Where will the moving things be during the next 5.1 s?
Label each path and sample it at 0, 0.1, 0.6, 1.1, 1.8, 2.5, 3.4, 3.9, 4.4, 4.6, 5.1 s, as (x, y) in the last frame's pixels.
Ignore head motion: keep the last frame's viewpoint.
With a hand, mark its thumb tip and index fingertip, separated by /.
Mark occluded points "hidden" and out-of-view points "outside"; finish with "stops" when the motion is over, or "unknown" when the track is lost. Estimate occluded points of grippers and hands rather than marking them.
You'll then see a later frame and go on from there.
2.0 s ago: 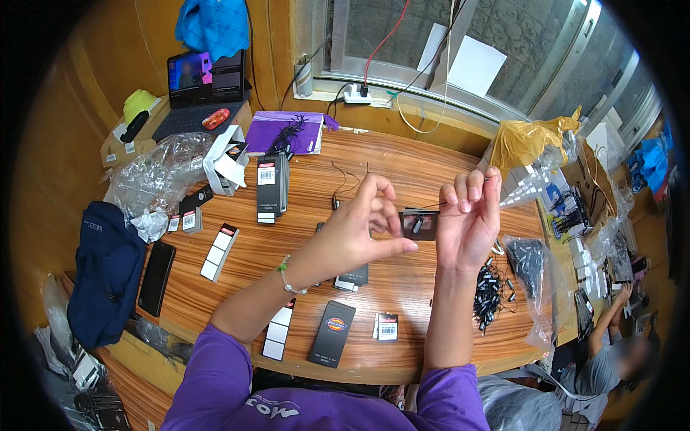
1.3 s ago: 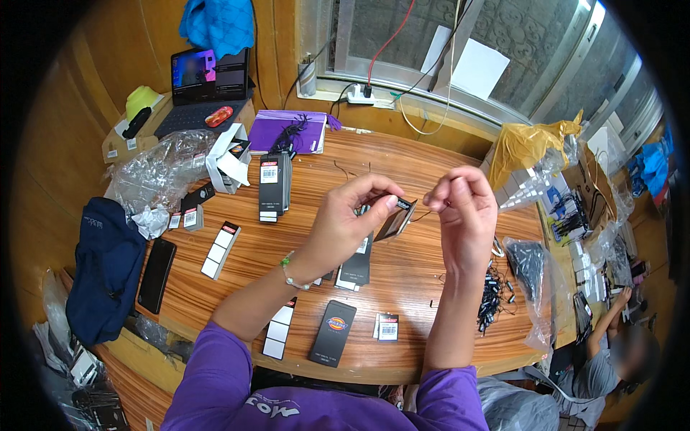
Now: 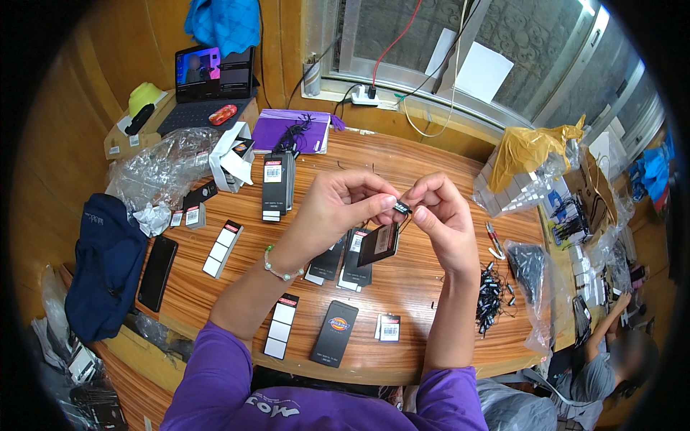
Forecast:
black hang tag set with cord: (379, 244) (384, 249) (387, 253) (373, 219) (333, 243) (329, 250) stops
small barcode tag: (389, 328) (389, 328) (389, 328) (389, 328) (389, 328) (389, 328) (389, 328) (392, 328) (401, 323) (387, 341) (345, 330)
left hand: (390, 201)/(397, 196) (393, 203)/(399, 197) (388, 195)/(393, 193) (377, 218)/(375, 182) (337, 225)/(336, 206) (329, 239)/(322, 212) (327, 255)/(321, 228) (334, 342)/(345, 300) (334, 321)/(337, 301) (331, 316)/(337, 299) (335, 313)/(342, 300)
right hand: (412, 210)/(416, 193) (412, 211)/(415, 194) (404, 196)/(401, 185) (407, 172)/(386, 187) (382, 129)/(374, 137) (357, 156)/(361, 157) (388, 257)/(394, 242) (389, 326)/(398, 307) (398, 317)/(407, 310) (387, 335)/(395, 325) (436, 321)/(438, 315)

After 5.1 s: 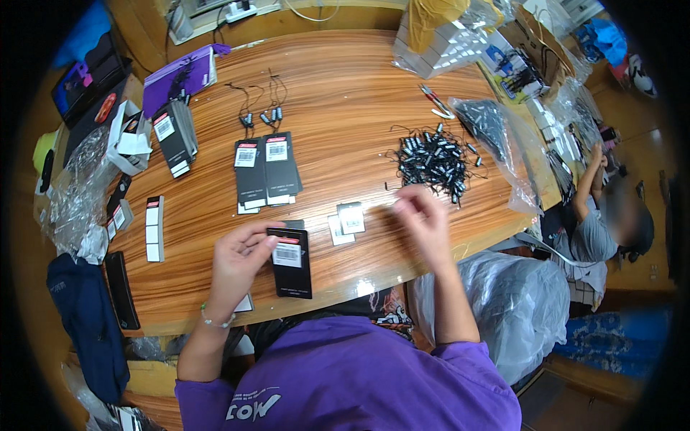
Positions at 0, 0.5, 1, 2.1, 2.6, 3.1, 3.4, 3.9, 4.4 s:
black Dickies logo tag: (291, 265) (275, 272) (281, 262) (296, 263) (282, 253) (249, 221) (251, 221) (256, 218) (264, 229)
small barcode tag: (287, 252) (275, 248) (276, 244) (291, 263) (281, 246) (243, 218) (245, 220) hidden hidden
black cord with plastic seal: hidden (461, 188) (494, 173) (294, 222) (300, 205) hidden hidden hidden hidden
left hand: (274, 238)/(277, 219) (261, 233)/(268, 229) (270, 240)/(260, 217) (295, 256)/(298, 238) (283, 238)/(284, 224) (249, 219)/(239, 204) (251, 221)/(241, 205) (259, 234)/(255, 224) (259, 246)/(259, 232)
right hand: (396, 204)/(395, 197) (466, 187)/(471, 184) (502, 177)/(503, 168) (298, 211)/(305, 203) (377, 122)/(374, 111) (272, 221)/(277, 218) (270, 218)/(277, 216) (269, 217)/(273, 218) (274, 229)/(274, 211)

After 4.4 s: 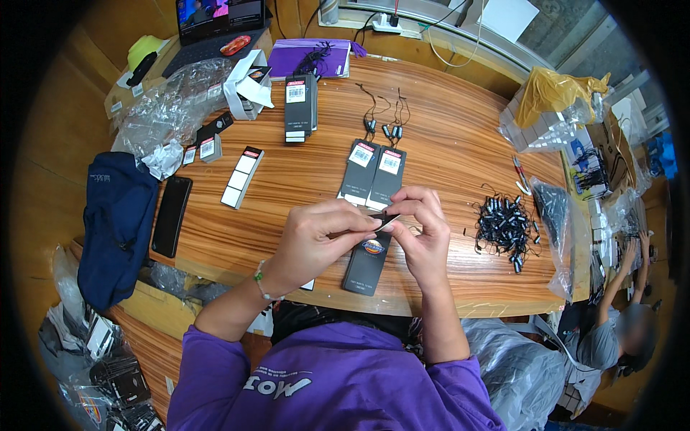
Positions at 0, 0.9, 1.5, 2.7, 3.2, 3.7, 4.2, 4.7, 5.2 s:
black Dickies logo tag: (385, 222) (430, 263) (401, 260) (407, 260) (413, 258) (426, 239) (432, 228) (409, 237) (416, 228)
black cord with plastic seal: hidden hidden (401, 287) (409, 287) (407, 286) (462, 217) (443, 226) (424, 236) (415, 221)
long white label tag with red header: (308, 283) (310, 257) (343, 236) (415, 237) (400, 195) (453, 233) (459, 206) hidden hidden
left hand: (367, 235)/(375, 223) (318, 241)/(323, 205) (335, 220)/(332, 202) (405, 234)/(411, 221) (407, 243)/(426, 233) (407, 235)/(421, 228) (428, 249)/(424, 207) (416, 221)/(413, 211) (415, 228)/(414, 213)
right hand: (382, 227)/(388, 212) (463, 224)/(468, 205) (403, 232)/(407, 224) (424, 226)/(432, 214) (430, 222)/(430, 222) (508, 202)/(505, 201) (492, 191)/(484, 185) (520, 195)/(512, 190) (518, 208)/(514, 199)

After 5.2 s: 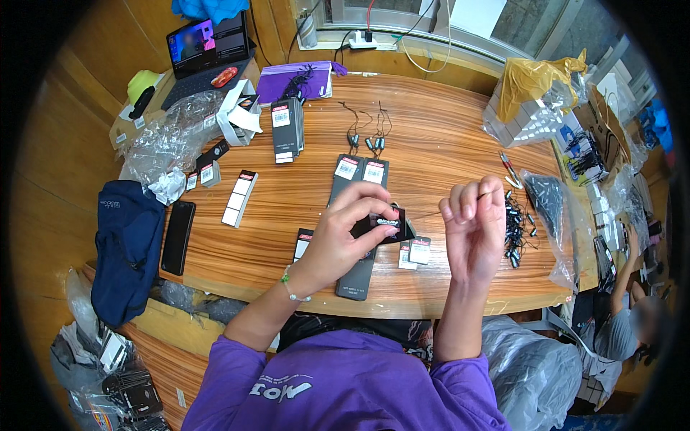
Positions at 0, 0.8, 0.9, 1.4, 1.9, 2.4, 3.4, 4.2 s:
black Dickies logo tag: (388, 228) (388, 235) (390, 243) (393, 242) (379, 246) (383, 257) (351, 195) (344, 189)
black cord with plastic seal: (387, 222) (394, 218) (394, 219) (398, 224) (399, 230) (400, 229) (395, 128) (356, 141)
left hand: (391, 230)/(388, 215) (384, 220)/(385, 211) (386, 221)/(386, 212) (390, 226)/(390, 217) (391, 229)/(393, 223) (393, 232)/(395, 226) (360, 167)/(363, 152) (347, 166)/(342, 155)
right hand: (486, 196)/(481, 189) (404, 228)/(413, 214) (403, 228)/(413, 213) (407, 231)/(413, 214) (413, 226)/(416, 205) (406, 226)/(405, 212) (401, 123)/(389, 122) (370, 82)/(365, 85)

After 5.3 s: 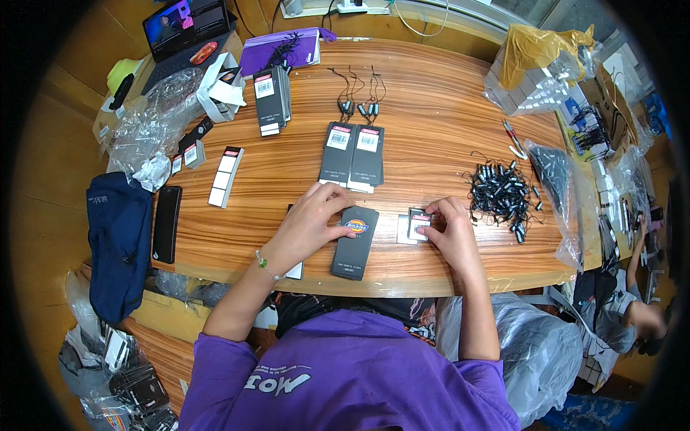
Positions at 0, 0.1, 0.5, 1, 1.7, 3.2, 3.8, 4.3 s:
black Dickies logo tag: (355, 244) (354, 242) (357, 240) (387, 251) (392, 241) (402, 256) (504, 218) (498, 222)
small barcode tag: (419, 225) (418, 226) (426, 226) (391, 243) (395, 234) (407, 250) (514, 215) (507, 220)
black cord with plastic seal: hidden hidden hidden hidden (546, 215) (574, 190) (540, 189) (543, 192)
left hand: (352, 227)/(349, 202) (352, 226)/(352, 203) (354, 223)/(358, 202) (377, 236)/(380, 211) (383, 228)/(390, 217) (400, 243)/(405, 240) (520, 211)/(523, 207) (509, 215)/(513, 212)
right hand: (425, 229)/(433, 212) (424, 227)/(431, 214) (436, 220)/(439, 213) (439, 222)/(443, 212) (557, 219)/(558, 213) (585, 190)/(586, 191) (547, 193)/(550, 192) (547, 196)/(550, 194)

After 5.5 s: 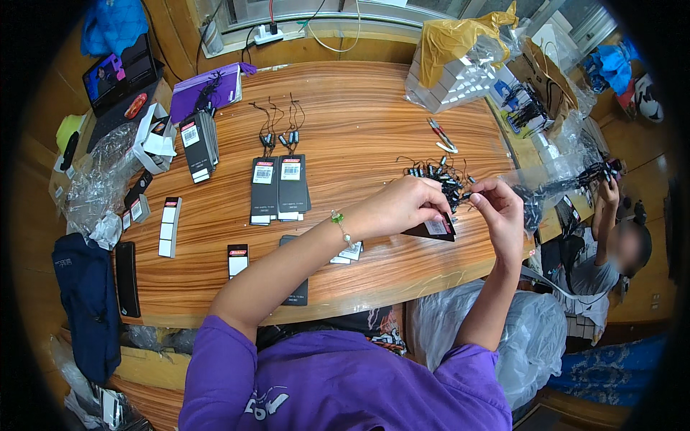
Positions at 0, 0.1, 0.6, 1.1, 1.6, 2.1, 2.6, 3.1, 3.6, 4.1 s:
black Dickies logo tag: (431, 226) (428, 229) (422, 213) (420, 242) (393, 244) (371, 198) (371, 202) (378, 196) (380, 204) (385, 203)
small barcode tag: (436, 225) (432, 228) (429, 208) (429, 237) (402, 237) (374, 195) (374, 197) hidden hidden hidden
black cord with plastic seal: (466, 196) (474, 192) (488, 194) (442, 191) (456, 196) (379, 220) (378, 220) (378, 220) (371, 224) (364, 243)
left hand: (440, 219)/(446, 215) (435, 221)/(440, 218) (430, 203)/(436, 200) (432, 228)/(438, 223) (402, 225)/(409, 221) (368, 193)/(372, 177) (366, 197)/(373, 181) (370, 203)/(377, 190) (371, 212)/(378, 199) (372, 215)/(382, 202)
right hand: (473, 195)/(474, 191) (483, 192)/(484, 188) (494, 191)/(496, 191) (451, 191)/(453, 181) (501, 170)/(504, 161) (396, 197)/(405, 183) (387, 200)/(398, 188) (389, 200)/(399, 189) (388, 209)/(392, 201) (388, 205)/(402, 187)

